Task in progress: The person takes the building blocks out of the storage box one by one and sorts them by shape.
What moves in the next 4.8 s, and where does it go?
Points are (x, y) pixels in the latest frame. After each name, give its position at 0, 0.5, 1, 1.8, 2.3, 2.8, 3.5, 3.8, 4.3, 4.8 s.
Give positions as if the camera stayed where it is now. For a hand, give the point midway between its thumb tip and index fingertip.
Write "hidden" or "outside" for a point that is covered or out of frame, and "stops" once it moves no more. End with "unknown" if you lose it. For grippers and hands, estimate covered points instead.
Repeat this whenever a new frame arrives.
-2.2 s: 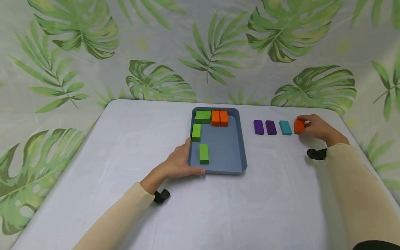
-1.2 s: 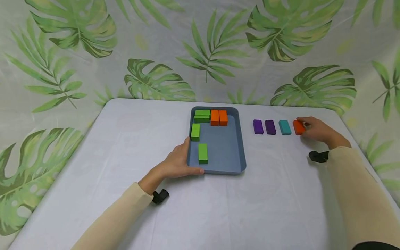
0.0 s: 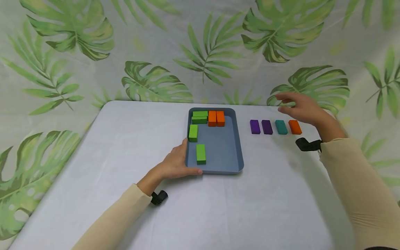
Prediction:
flat green block: (199, 120) (199, 120) (199, 120) (197, 119) (197, 119) (198, 114) (214, 113) (215, 111) (230, 106) (263, 112)
right hand: (277, 104) (240, 105) (214, 113) (203, 119) (203, 118) (203, 113) (216, 113) (215, 112) (230, 107) (263, 114)

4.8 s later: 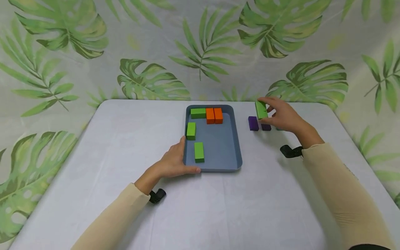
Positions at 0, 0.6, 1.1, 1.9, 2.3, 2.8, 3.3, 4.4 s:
flat green block: (261, 109) (289, 116) (306, 119) (308, 122) stops
right hand: (260, 111) (288, 118) (305, 120) (310, 122) (309, 123) (310, 123) (309, 122) (252, 111)

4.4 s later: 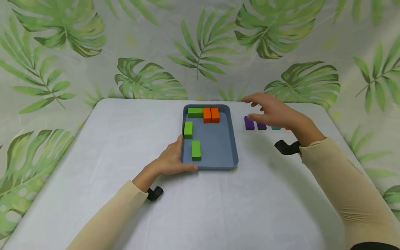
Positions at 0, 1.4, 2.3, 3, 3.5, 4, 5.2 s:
thick green block: (196, 151) (196, 151) (201, 135) (251, 117) (276, 122) (263, 136) (252, 138)
right hand: (248, 110) (194, 151) (202, 135) (253, 117) (276, 122) (264, 135) (255, 137)

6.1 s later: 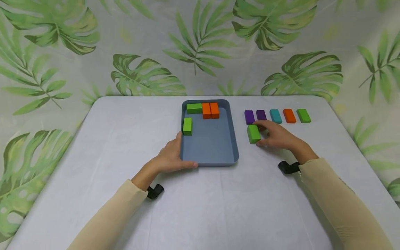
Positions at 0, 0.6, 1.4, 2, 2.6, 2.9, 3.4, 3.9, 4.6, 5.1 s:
thick green block: (188, 126) (188, 126) (188, 126) (187, 127) (187, 126) (188, 126) (203, 118) (238, 114) (271, 113) (275, 122)
right hand: (257, 134) (244, 111) (192, 122) (190, 125) (189, 125) (189, 125) (204, 117) (240, 114) (272, 113) (275, 122)

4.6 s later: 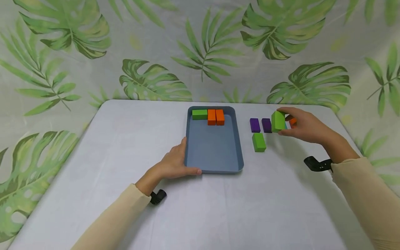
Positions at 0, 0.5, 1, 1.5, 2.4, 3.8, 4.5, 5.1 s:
thick green block: (278, 122) (282, 130) (277, 140) stops
right hand: (279, 121) (281, 130) (278, 138) (276, 139) (275, 141) (239, 116) (221, 114) (221, 117)

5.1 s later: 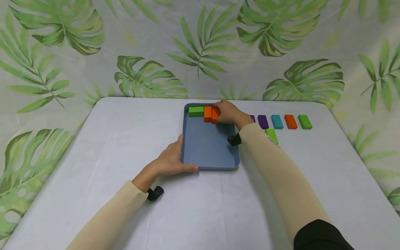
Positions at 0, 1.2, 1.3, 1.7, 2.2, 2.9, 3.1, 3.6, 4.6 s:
thick orange block: (216, 115) (227, 108) (232, 106) (262, 111) (295, 119) (295, 135) (292, 137) (286, 137) (286, 137)
right hand: (217, 114) (227, 109) (233, 108) (263, 112) (295, 119) (295, 134) (292, 136) (287, 136) (286, 136)

